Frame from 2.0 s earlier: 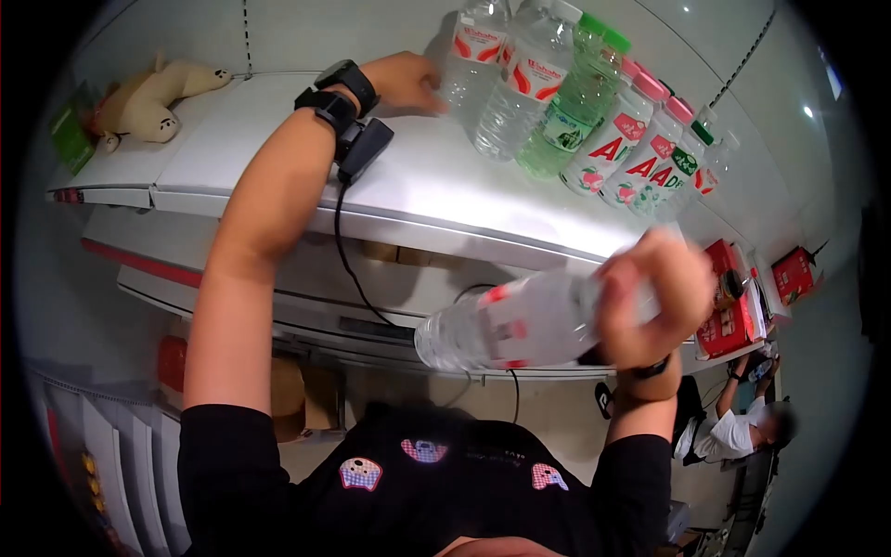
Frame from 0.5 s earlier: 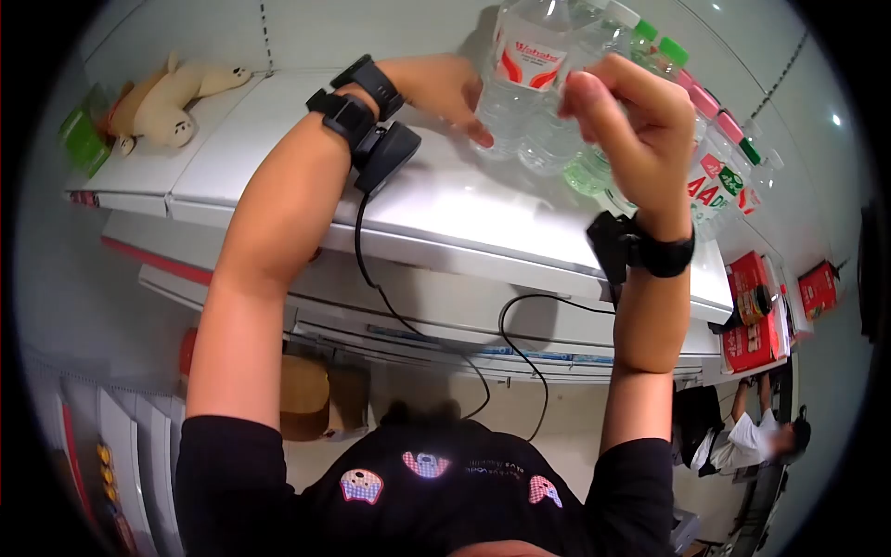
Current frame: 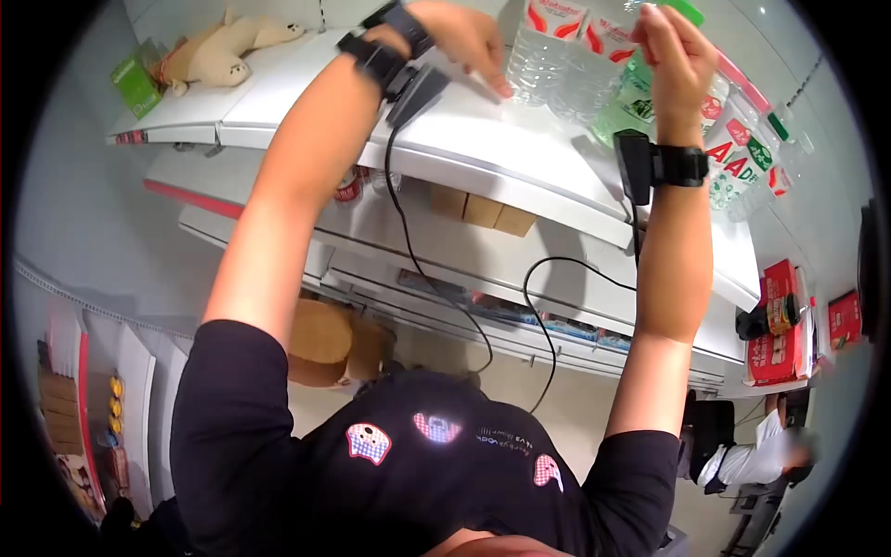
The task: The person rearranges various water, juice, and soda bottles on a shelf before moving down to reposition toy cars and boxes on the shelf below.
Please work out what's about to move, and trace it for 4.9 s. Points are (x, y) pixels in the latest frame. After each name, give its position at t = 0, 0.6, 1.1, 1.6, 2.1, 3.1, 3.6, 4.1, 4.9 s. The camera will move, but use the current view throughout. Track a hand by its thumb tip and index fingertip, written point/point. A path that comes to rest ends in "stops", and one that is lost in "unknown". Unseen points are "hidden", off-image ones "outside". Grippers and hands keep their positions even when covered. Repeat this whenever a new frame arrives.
red-capped Nongfu Spring water bottle: (348, 182) (338, 175) (335, 180) (173, 216) outside outside (515, 7) (499, 18) (499, 18)
left hand: (502, 91)/(487, 69) (346, 193)/(325, 183) (358, 189)/(334, 181) (221, 246)/(177, 176) outside (500, 42)/(493, 11) (509, 43)/(510, 25) unknown
right hand: (651, 9)/(647, 43) (638, 7)/(645, 32) (630, 6)/(642, 37) (647, 17)/(658, 54) (634, 10)/(651, 47) (623, 11)/(625, 43) (627, 8)/(626, 32) unknown

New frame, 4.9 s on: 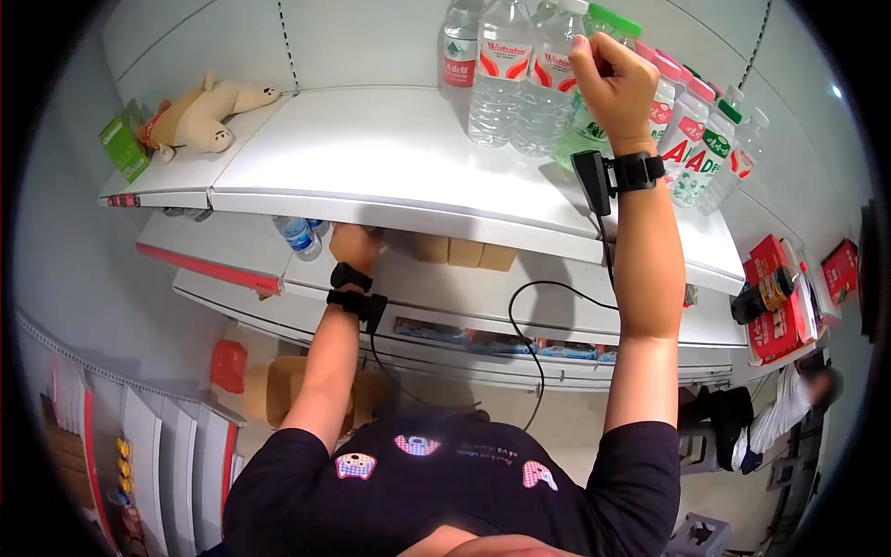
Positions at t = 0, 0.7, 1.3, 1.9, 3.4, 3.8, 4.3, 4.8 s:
red-capped ribbed clear water bottle: hidden (350, 315) (435, 44) (451, 48) (456, 59) stops
left hand: (382, 226)/(362, 205) (400, 319)/(375, 265) (458, 56)/(440, 30) (465, 70)/(448, 42) (450, 111)/(439, 77) (390, 45)/(373, 50) (352, 234)/(338, 228) (367, 241)/(346, 230)
right hand: (577, 36)/(593, 60) (595, 40)/(608, 65) (584, 35)/(603, 64) (572, 39)/(591, 66) (565, 37)/(578, 59) (585, 36)/(594, 58) (579, 33)/(590, 52) (571, 36)/(589, 61)

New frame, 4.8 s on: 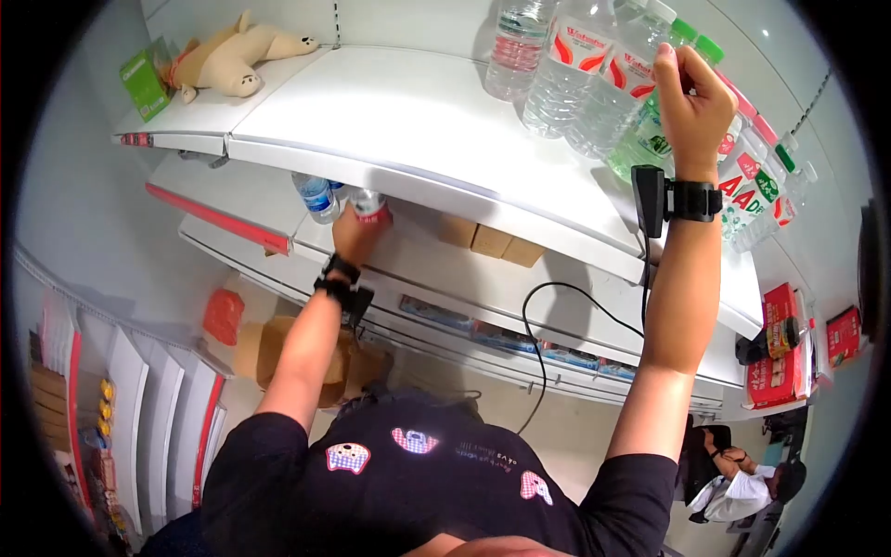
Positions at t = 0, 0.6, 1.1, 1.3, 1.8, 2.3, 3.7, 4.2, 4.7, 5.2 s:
red-capped Nongfu Spring water bottle: (368, 206) (292, 232) (494, 23) (504, 33) (508, 36) (520, 38) (514, 47) stops
red-capped Nongfu Spring water bottle: hidden hidden hidden hidden hidden hidden hidden hidden (403, 227) (351, 34)
left hand: (389, 212)/(369, 197) (397, 268)/(369, 191) (516, 73)/(481, 29) (530, 90)/(500, 45) (509, 96)/(497, 50) (523, 103)/(507, 58) (420, 239)/(420, 212) (410, 168)/(406, 159) (416, 234)/(404, 204) outside

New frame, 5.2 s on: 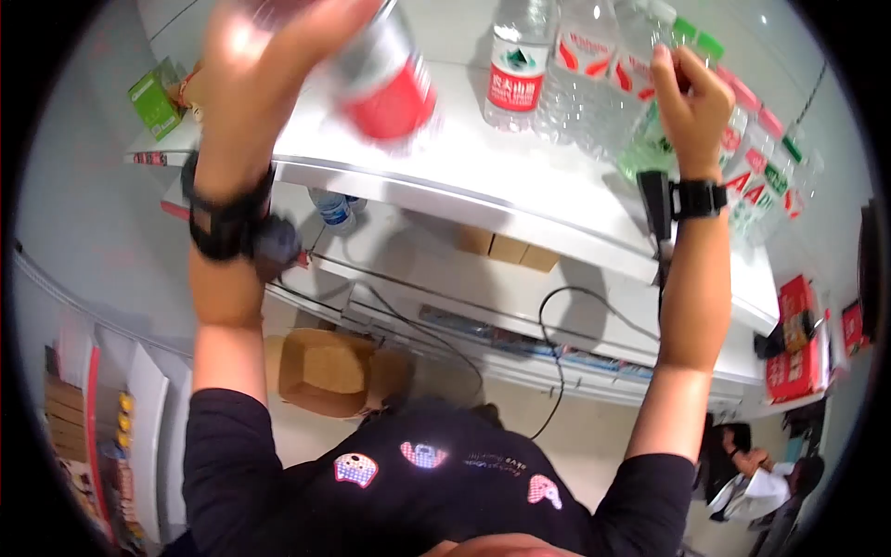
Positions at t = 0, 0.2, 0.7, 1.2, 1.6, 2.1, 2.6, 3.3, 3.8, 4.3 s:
red-capped ribbed clear water bottle: (531, 21) (531, 21) (531, 21) (531, 21) (531, 21) (531, 21) (531, 21) outside hidden hidden
red-capped Nongfu Spring water bottle: (359, 56) outside (481, 18) (486, 15) (485, 16) (483, 15) (483, 10) (481, 19) stops
left hand: (366, 13)/outside outside (505, 12)/outside (485, 57)/(478, 37) (488, 63)/(483, 43) (492, 69)/(476, 42) (494, 64)/(480, 50) (496, 78)/(500, 74) (508, 79)/(518, 62) (490, 72)/(509, 65)
right hand: (661, 47)/(673, 76) (659, 46)/(680, 81) (662, 47)/(679, 83) (663, 47)/(665, 79) (662, 46)/(661, 79) (664, 52)/(662, 82) (658, 52)/(663, 89) (653, 49)/(664, 82) (647, 50)/(662, 79) (641, 50)/(660, 82)

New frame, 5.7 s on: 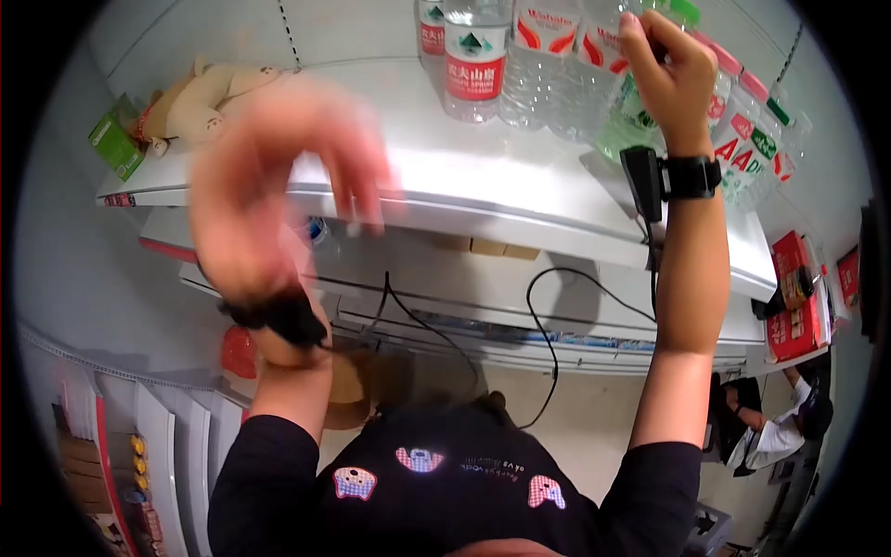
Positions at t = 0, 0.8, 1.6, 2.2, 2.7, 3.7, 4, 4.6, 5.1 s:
red-capped Nongfu Spring water bottle: hidden hidden (428, 284) (326, 0) (408, 19) (420, 23) (423, 22) (430, 15) (424, 10)
left hand: (301, 243)/(375, 116) (387, 185)/(382, 175) (426, 301)/(427, 274) (423, 75)/(385, 16) (440, 42)/(406, 30) (437, 60)/(406, 29) (427, 58)/(410, 27) (431, 54)/(409, 20) (422, 68)/(410, 30)
right hand: (626, 16)/(644, 47) (621, 22)/(638, 52) (617, 17)/(638, 49) (624, 16)/(639, 47) (627, 19)/(643, 44) (609, 17)/(631, 48) (607, 18)/(629, 49) (592, 18)/(620, 50) (595, 24)/(623, 61)

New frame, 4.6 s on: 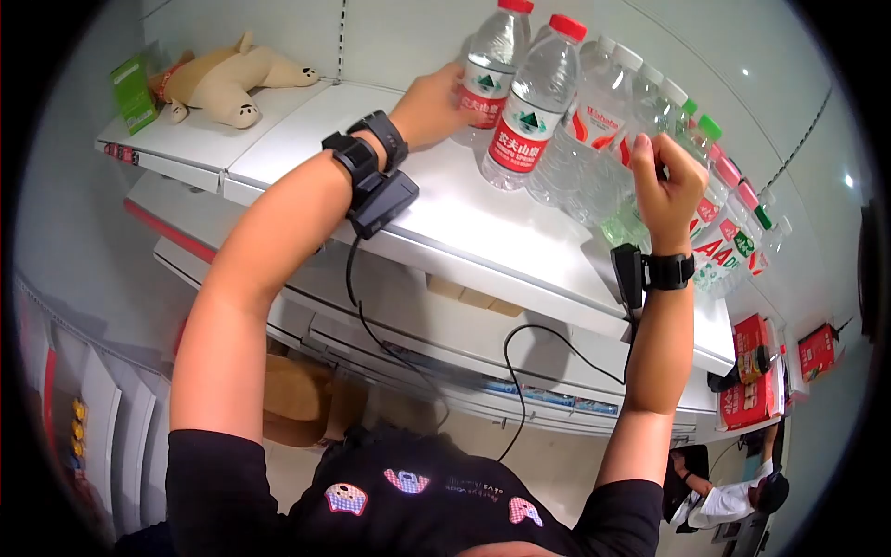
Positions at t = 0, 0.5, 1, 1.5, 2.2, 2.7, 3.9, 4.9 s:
left hand: (484, 115)/(471, 75) (473, 126)/(467, 84) (476, 122)/(467, 89) (472, 122)/(464, 86) (468, 136)/(456, 86) (344, 260)/(354, 257) (417, 226)/(412, 213) outside
right hand: (640, 133)/(653, 163) (640, 138)/(652, 173) (636, 140)/(639, 171) (626, 141)/(631, 174) (637, 143)/(651, 173) (654, 138)/(664, 166) (646, 142)/(659, 172) (646, 140)/(658, 171)

